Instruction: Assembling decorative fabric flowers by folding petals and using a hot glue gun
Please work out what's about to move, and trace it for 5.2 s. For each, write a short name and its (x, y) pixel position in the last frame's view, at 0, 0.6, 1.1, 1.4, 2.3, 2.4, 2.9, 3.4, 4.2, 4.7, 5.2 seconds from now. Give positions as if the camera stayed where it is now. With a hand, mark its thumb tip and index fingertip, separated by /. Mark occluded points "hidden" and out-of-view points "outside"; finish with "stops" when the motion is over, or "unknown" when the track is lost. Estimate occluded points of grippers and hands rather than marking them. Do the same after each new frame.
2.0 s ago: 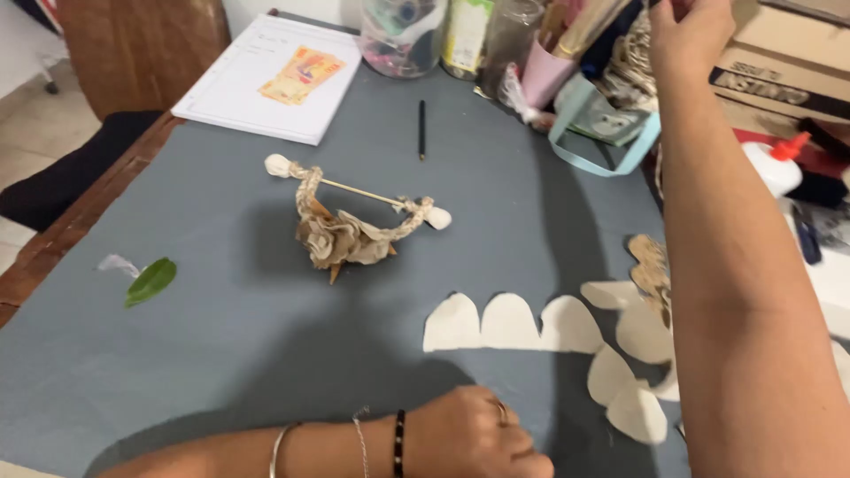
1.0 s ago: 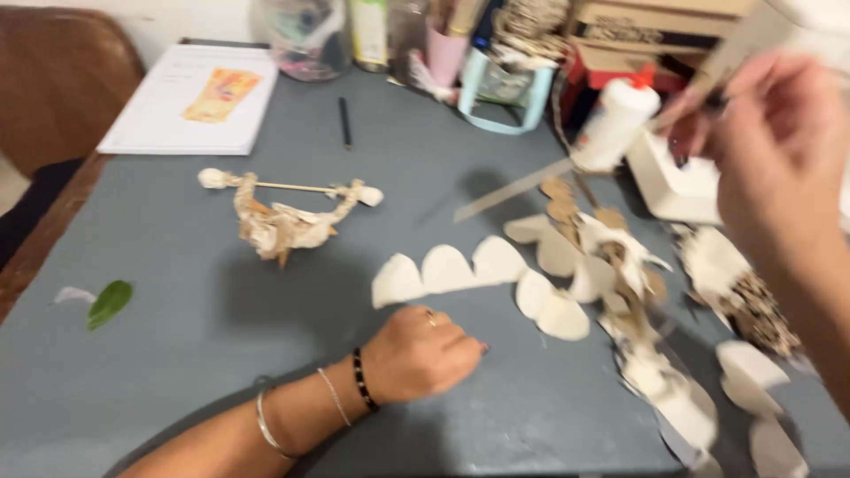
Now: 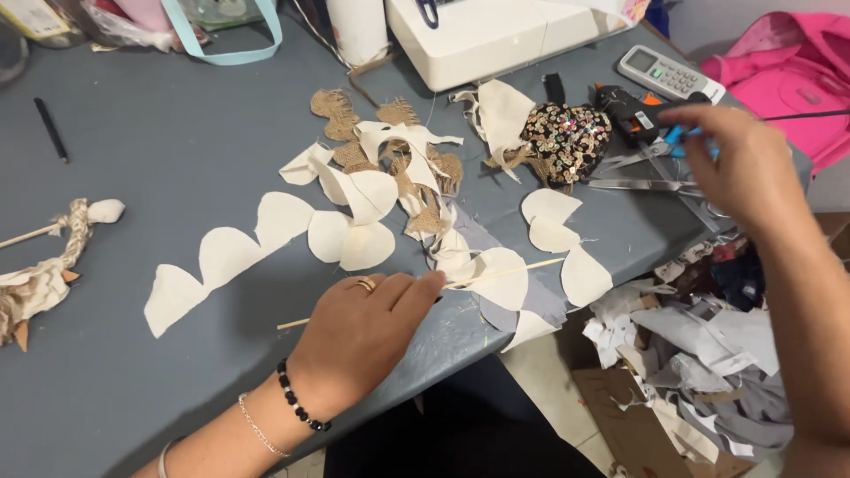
long wooden skewer: (445, 288) (308, 224) (365, 322) (361, 350) stops
white three-petal fabric strip: (228, 256) (228, 256) (228, 256) (228, 256) (238, 263) (294, 271) (329, 264) (312, 199) (308, 199) (321, 197) (291, 217)
curled white fabric petal cluster: (355, 216) (355, 216) (355, 216) (355, 216) (414, 71) (404, 90) (389, 95) stops
left hand: (411, 292)/(436, 277) (355, 262)/(361, 250) (246, 358)/(239, 359) (264, 344)/(256, 346) (297, 223)/(291, 234) (307, 226)/(300, 231) (327, 262)/(315, 231) (283, 241)/(283, 220) (290, 252)/(282, 237) (258, 231)/(264, 194) (279, 245)/(248, 189)
right hand: (688, 144)/(659, 121) (466, 305)/(445, 226) (458, 315)/(430, 300) (413, 323)/(399, 297) (431, 97)/(419, 67) (372, 153)/(355, 120) (353, 197)/(334, 195) (377, 155)/(360, 145) (377, 151)/(383, 147) (382, 163)/(365, 136) (289, 252)/(259, 200)

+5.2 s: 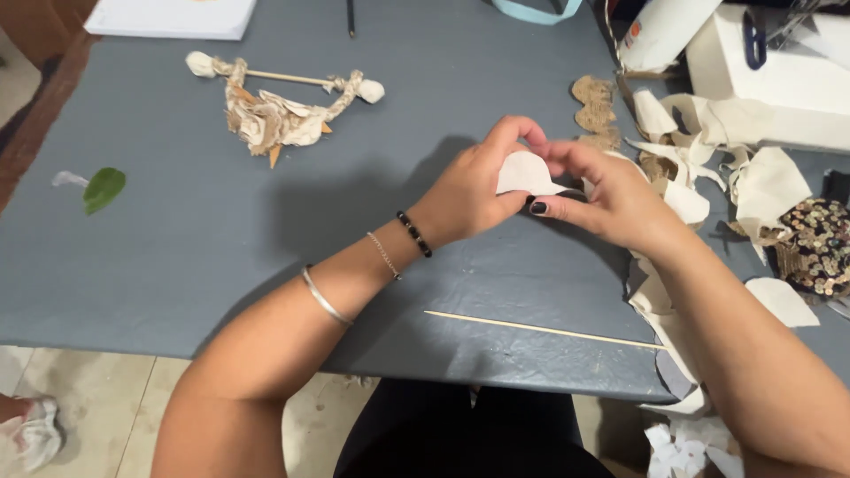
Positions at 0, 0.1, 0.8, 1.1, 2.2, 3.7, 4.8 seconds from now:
white three-petal fabric strip: (538, 177) (535, 176) (543, 185) (523, 192) (534, 190) (528, 194) (565, 212)
left hand: (524, 196)/(540, 135) (525, 198)/(534, 138) (524, 181)/(529, 147) (502, 185)/(510, 154) (520, 201)/(530, 160) (505, 212)/(514, 195) (512, 220)/(524, 208)
right hand: (535, 208)/(538, 149) (535, 206)/(538, 179) (563, 191)/(563, 173) (551, 219)/(553, 203) (533, 219)/(551, 209) (534, 214)/(542, 210) outside

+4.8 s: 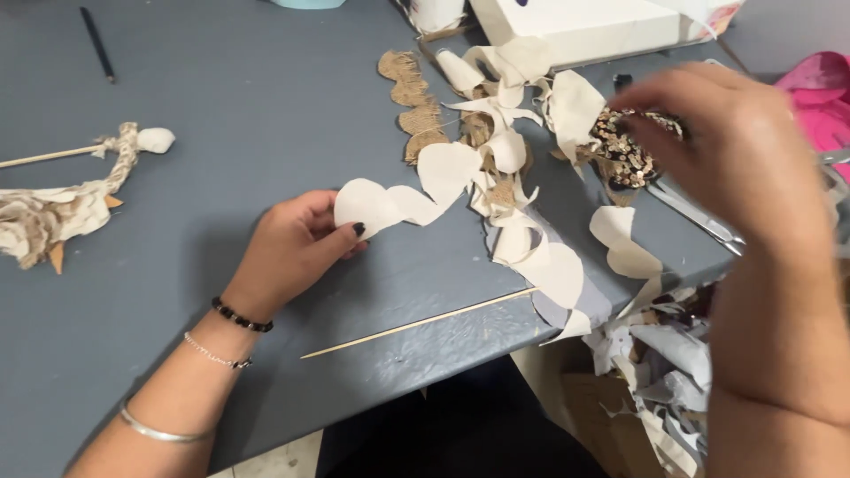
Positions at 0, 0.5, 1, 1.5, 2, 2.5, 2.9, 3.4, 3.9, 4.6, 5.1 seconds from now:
long wooden skewer: (422, 323) (422, 323) (422, 323) (430, 306) (343, 252) (277, 213) (267, 229) (302, 215) (334, 196) (310, 219) (290, 222)
white three-petal fabric strip: (409, 199) (407, 198) (415, 200) (392, 209) stops
bent white fabric petal strip: (624, 246) (623, 241) (582, 176) stops
left hand: (353, 231)/(364, 212) (349, 232)/(360, 209) (371, 244)/(367, 219) (417, 300)/(416, 300) (377, 257)/(377, 258) (309, 221)/(320, 230) (346, 230)/(354, 233) (322, 226)/(351, 204) (314, 205)/(337, 185) (323, 220)/(345, 210) (323, 217)/(340, 220)
right hand: (618, 122)/(614, 106) (634, 277)/(637, 235) (536, 270)/(526, 238) (448, 302)/(460, 291) (410, 255)/(415, 236) (388, 214)/(373, 203) (387, 234)/(380, 221) (402, 187)/(401, 180) (414, 175)/(416, 167) (408, 185)/(403, 178) (399, 204)/(396, 197)

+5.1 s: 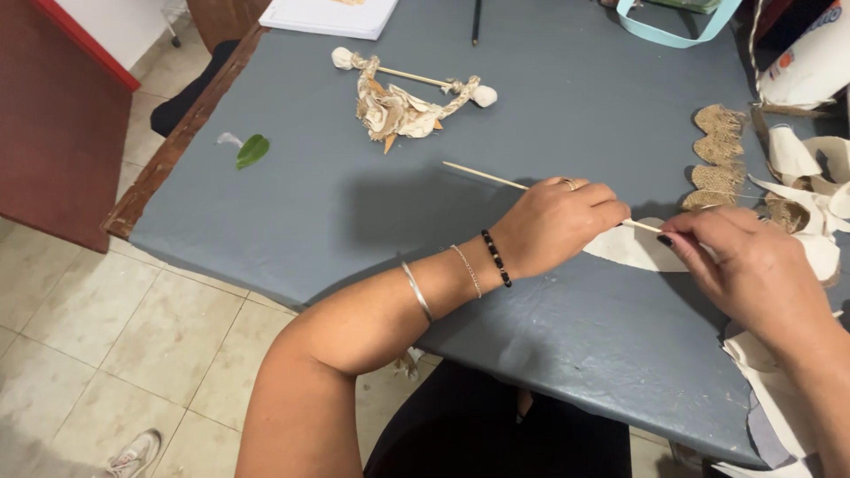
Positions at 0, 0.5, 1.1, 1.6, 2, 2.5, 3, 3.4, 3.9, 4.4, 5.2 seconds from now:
long wooden skewer: (564, 200) (561, 191) (557, 198) (546, 201) (562, 209) (603, 155) (585, 169) (583, 173) (575, 188) (558, 209) (592, 225)
fabric flower ornament with rope and stick: (401, 105) (401, 105) (401, 105) (401, 105) (401, 105) (416, 102) (402, 123) (406, 112) (415, 97) stops
left hand: (598, 211)/(612, 222) (595, 208)/(615, 209) (604, 221)/(624, 229) (622, 234)/(615, 241) (613, 236)/(622, 240) (406, 97)/(426, 92) (383, 121)/(389, 142) (387, 119)/(392, 109) (607, 207)/(624, 220) (593, 225)/(609, 242) (642, 253)/(643, 267)
right hand: (672, 239)/(672, 231) (680, 233)/(677, 225) (684, 234)/(659, 243) (665, 252)/(656, 251) (660, 257)/(656, 248) (695, 222)/(693, 224) (686, 223)/(684, 223) (687, 226)/(681, 217) (684, 230)/(675, 240) (675, 236)/(656, 230) (673, 271)/(653, 270)

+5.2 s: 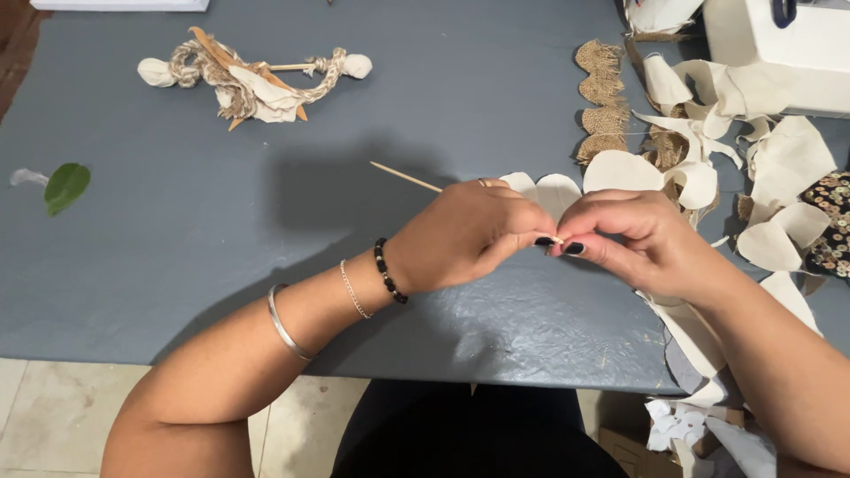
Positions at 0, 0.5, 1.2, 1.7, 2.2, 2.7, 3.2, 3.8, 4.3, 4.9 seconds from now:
long wooden skewer: (485, 208) (470, 199) (400, 190) (449, 211) (510, 161) (504, 210) (484, 255) (484, 258) (483, 259) (496, 246)
left hand: (539, 232)/(544, 244) (536, 217)/(538, 218) (484, 184)/(517, 180) (517, 217)/(535, 215) (463, 156)/(479, 169) (465, 216)/(479, 225) (463, 251)/(453, 268) (453, 257)/(452, 275) (476, 252)/(487, 270) (526, 256)/(532, 264)
right hand: (572, 243)/(554, 243) (571, 233)/(562, 219) (547, 270)/(535, 253) (560, 223)/(567, 220) (610, 175)/(618, 180) (576, 225)/(559, 212) (559, 240)/(542, 231) (544, 255)/(526, 242) (532, 264)/(535, 263) (562, 269)/(545, 265)

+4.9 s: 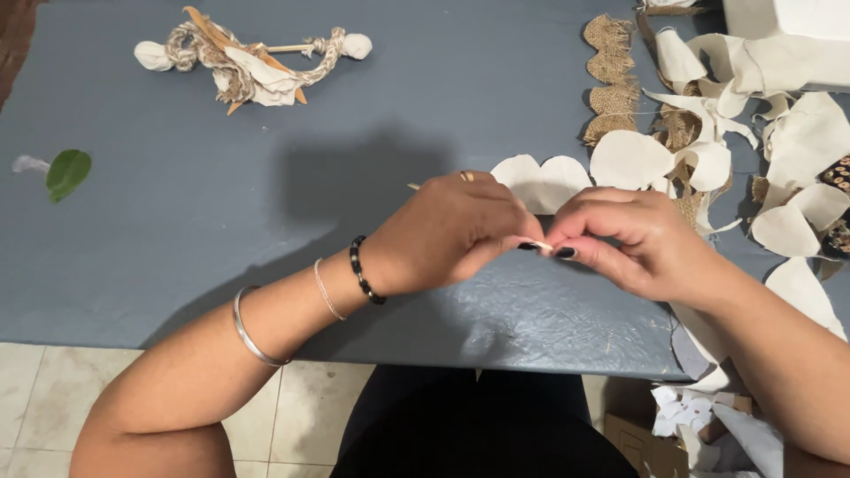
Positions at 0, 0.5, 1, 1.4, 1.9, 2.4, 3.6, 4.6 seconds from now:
long wooden skewer: (498, 227) (495, 209) (468, 206) (460, 217) (451, 219) (448, 201) (516, 180) (523, 246)
short wooden stick piece: hidden hidden hidden hidden hidden (558, 259) (545, 225) hidden
left hand: (528, 237)/(535, 244) (512, 214)/(519, 217) (479, 209)/(494, 211) (478, 207)/(491, 220) (488, 227)/(499, 233) (504, 234)/(509, 249) (477, 182)/(498, 180) (512, 243)/(513, 248)
right hand: (565, 249)/(548, 246) (552, 234)/(552, 213) (563, 228)/(543, 197) (525, 244)/(535, 209) (555, 218)/(530, 216) (570, 260)/(546, 258) (577, 184)/(581, 180) (543, 249)/(525, 245)

